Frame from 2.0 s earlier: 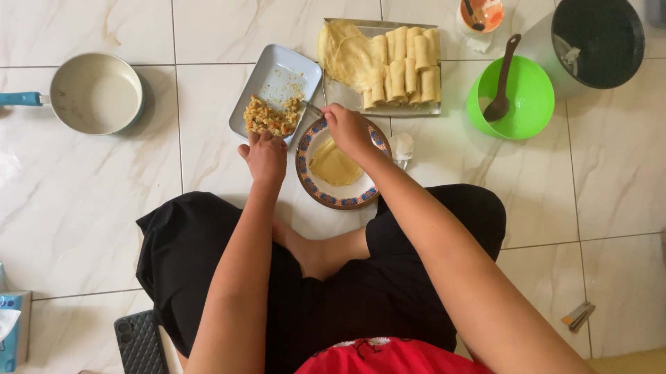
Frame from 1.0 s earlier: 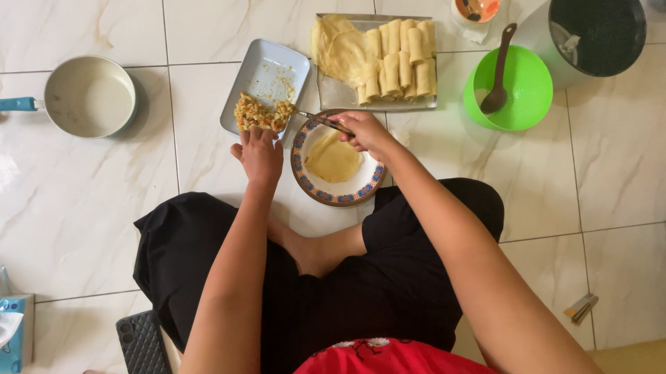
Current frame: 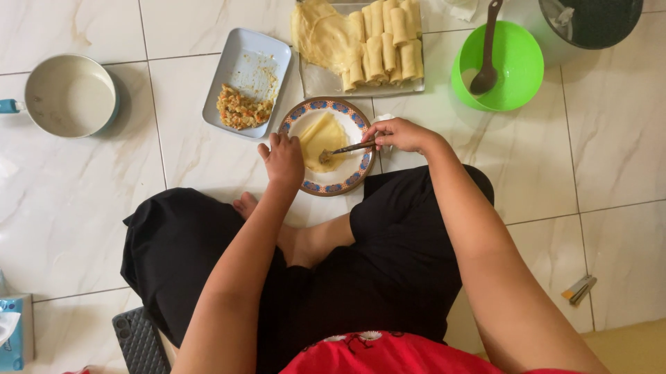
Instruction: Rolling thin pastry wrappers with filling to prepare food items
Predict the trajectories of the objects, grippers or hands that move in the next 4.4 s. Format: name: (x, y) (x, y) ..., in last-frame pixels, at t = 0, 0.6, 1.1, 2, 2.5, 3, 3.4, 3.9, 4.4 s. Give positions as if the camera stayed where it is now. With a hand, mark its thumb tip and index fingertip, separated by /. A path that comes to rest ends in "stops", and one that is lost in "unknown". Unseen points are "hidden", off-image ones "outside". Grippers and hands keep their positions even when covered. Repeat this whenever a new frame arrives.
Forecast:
metal spoon with dark handle: (348, 149) (341, 144) (316, 135) (314, 139) (324, 140) (324, 143) (326, 104) (257, 99) (259, 98)
left hand: (294, 151)/(294, 149) (310, 147)/(305, 147) (307, 148)/(305, 140) (313, 154)/(308, 145) (300, 152)/(298, 150) (292, 154)/(292, 145) (292, 153)/(291, 146) (295, 154)/(300, 145) (298, 156)/(302, 152)
right hand: (373, 142)/(360, 140) (347, 153)/(345, 142) (314, 139)/(321, 141) (312, 144)/(317, 145) (326, 136)/(325, 137) (330, 139)/(328, 139) (326, 111)/(319, 107) (268, 106)/(260, 98) (268, 108)/(260, 100)

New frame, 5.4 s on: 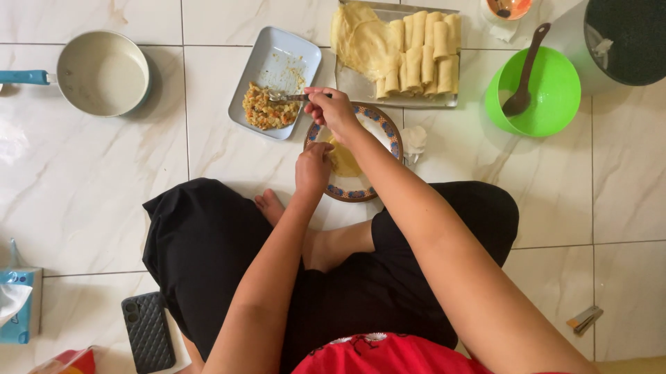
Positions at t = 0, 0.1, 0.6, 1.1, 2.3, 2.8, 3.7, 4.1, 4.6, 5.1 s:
metal spoon with dark handle: (298, 98) (297, 93) (307, 90) (300, 100) (313, 97) (360, 132) (335, 103) (320, 96) (322, 89) (322, 89)
left hand: (325, 156)/(332, 150) (326, 156)/(332, 149) (325, 156)/(330, 150) (324, 155)/(330, 149) (325, 153)/(330, 148) (324, 149)/(328, 144) (324, 153)/(325, 133) (326, 156)/(326, 142) stops
right hand: (311, 96)/(304, 91) (311, 94)/(304, 88) (309, 98)/(303, 87) (311, 97)/(306, 92) (326, 95)/(321, 92) (362, 123)/(362, 123) (334, 104)/(336, 101) (332, 108)/(345, 91) (365, 151)/(373, 148) (347, 140)/(346, 139)

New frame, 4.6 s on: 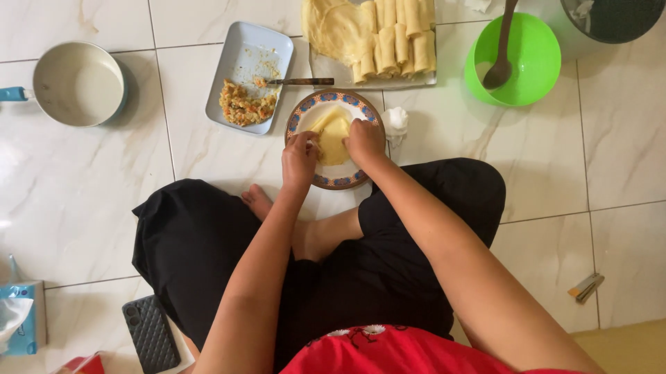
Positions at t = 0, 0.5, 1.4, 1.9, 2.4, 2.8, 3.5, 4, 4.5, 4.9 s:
thin yellow pastry wrapper: (332, 139) (326, 137) (333, 129) (330, 128) (327, 130) (332, 129) (331, 131) (331, 127) stops
left hand: (311, 147)/(314, 137) (315, 147)/(309, 136) (314, 130)/(312, 129) (310, 148)/(305, 138) (309, 144)/(306, 127) (316, 125)/(318, 118) (324, 118)/(324, 112) (315, 114)/(312, 105) (330, 144)/(331, 139) (333, 142)/(338, 140)
right hand: (347, 139)/(355, 135) (328, 129)/(327, 128) (344, 140)/(342, 116) (345, 125)/(345, 112) (344, 137)/(342, 126) (342, 125)/(339, 115) (338, 138)/(335, 138) (337, 141)/(341, 141) (344, 133)/(344, 133) (349, 137)/(349, 137)

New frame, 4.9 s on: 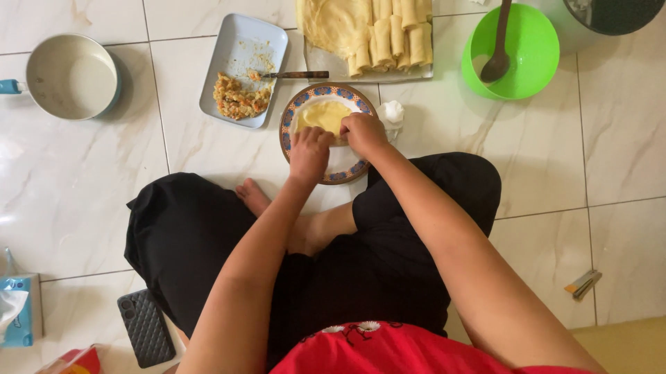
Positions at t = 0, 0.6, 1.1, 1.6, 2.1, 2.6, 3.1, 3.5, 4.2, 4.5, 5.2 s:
left hand: (326, 140)/(331, 138) (341, 160)/(345, 139) (336, 161)/(343, 138) (336, 163)/(341, 139) (335, 161)/(339, 141) (301, 148)/(288, 137) (303, 142)/(297, 138) (324, 138)/(320, 141) (315, 135)/(316, 128) (321, 133)/(324, 126) (325, 154)/(323, 143)
right hand: (342, 135)/(342, 135) (354, 120)/(354, 122) (353, 126)/(354, 122) (348, 129)/(349, 116) (348, 121)/(345, 109) (335, 138)/(335, 118) (334, 138)/(335, 116) (333, 139)/(334, 116) (335, 138)/(338, 117) (334, 141)/(336, 114) (338, 138)/(339, 138)

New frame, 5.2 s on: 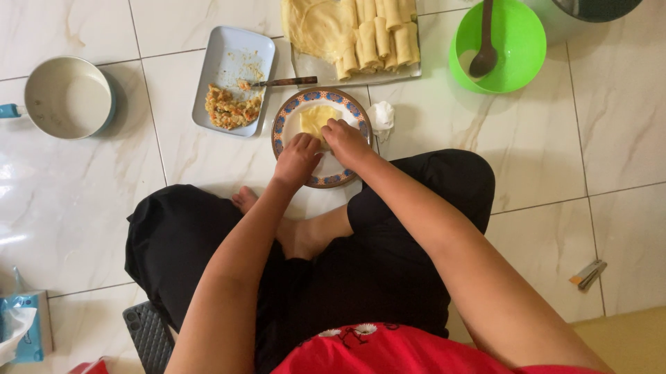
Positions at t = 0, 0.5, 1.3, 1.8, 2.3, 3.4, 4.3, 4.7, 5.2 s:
left hand: (319, 156)/(316, 146) (318, 146)/(315, 144) (316, 141)/(312, 142) (316, 139)/(313, 133) (310, 133)/(309, 135) (310, 138)/(308, 134) (310, 134)/(306, 130) (308, 141)/(304, 132) (310, 142)/(308, 135)

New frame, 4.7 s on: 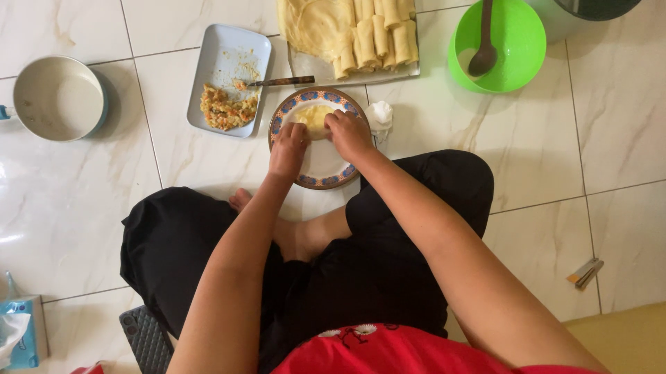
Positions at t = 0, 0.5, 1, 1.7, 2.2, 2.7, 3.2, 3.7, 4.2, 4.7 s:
thin yellow pastry wrapper: (314, 122) (314, 122) (314, 119) (314, 122) (315, 120) (316, 134) (319, 140) (312, 127) (312, 120) (313, 120)
round plate with blue and brown patterned rim: (318, 138) (318, 138) (318, 138) (318, 138) (318, 138) (325, 149) (325, 151) (321, 137) (320, 130) (320, 132)
left hand: (308, 141)/(303, 132) (309, 141)/(308, 135) (310, 137)/(310, 130) (307, 141)/(308, 137) (306, 140)/(308, 136) (311, 149)/(311, 146) (312, 154)/(315, 149) (307, 143)/(309, 135) (306, 136)/(310, 133) (304, 128)/(307, 125)
right hand: (330, 134)/(330, 129) (329, 132)/(330, 130) (328, 127)/(330, 129) (331, 133)/(331, 132) (330, 133)/(331, 132) (333, 146)/(332, 142) (336, 151)/(333, 149) (329, 138)/(326, 133) (328, 131)/(325, 126) (330, 120)/(329, 121)

